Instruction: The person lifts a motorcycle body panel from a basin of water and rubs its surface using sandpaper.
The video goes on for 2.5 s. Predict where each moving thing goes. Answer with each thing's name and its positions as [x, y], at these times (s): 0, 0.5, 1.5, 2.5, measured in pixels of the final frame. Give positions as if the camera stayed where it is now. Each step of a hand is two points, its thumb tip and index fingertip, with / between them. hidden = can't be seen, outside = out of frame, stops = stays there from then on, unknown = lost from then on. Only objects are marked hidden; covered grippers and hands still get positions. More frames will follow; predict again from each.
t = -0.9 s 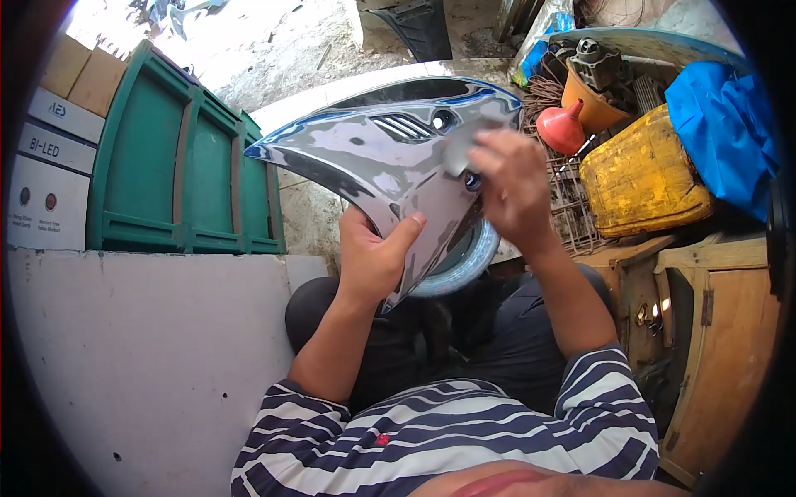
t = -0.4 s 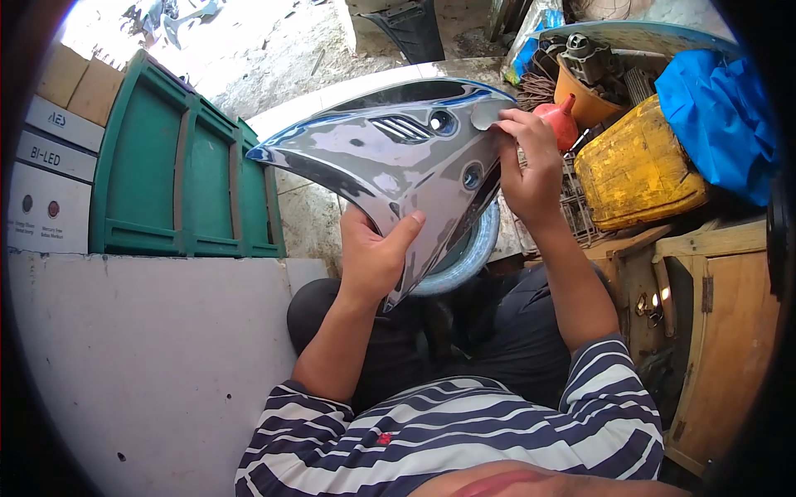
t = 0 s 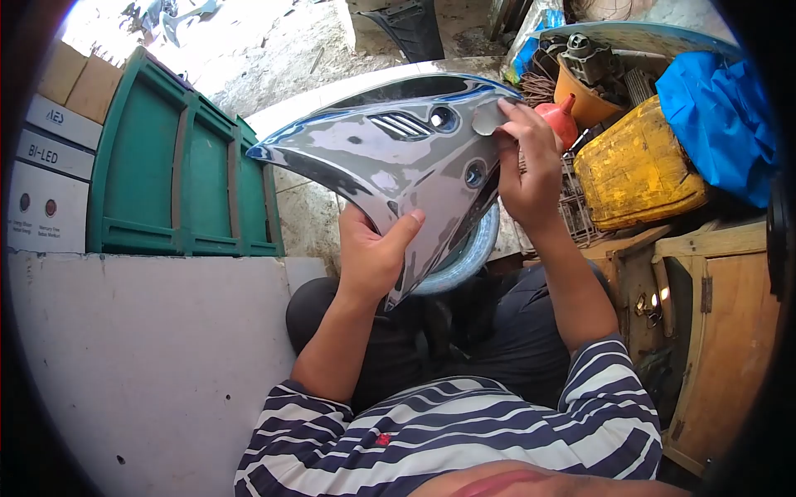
small gray piece of sandpaper: [490, 118] [458, 148] [468, 134] [444, 158]
right hand: [496, 148]/[492, 134] [483, 167]/[472, 153] [484, 161]/[480, 147] [478, 169]/[468, 160]

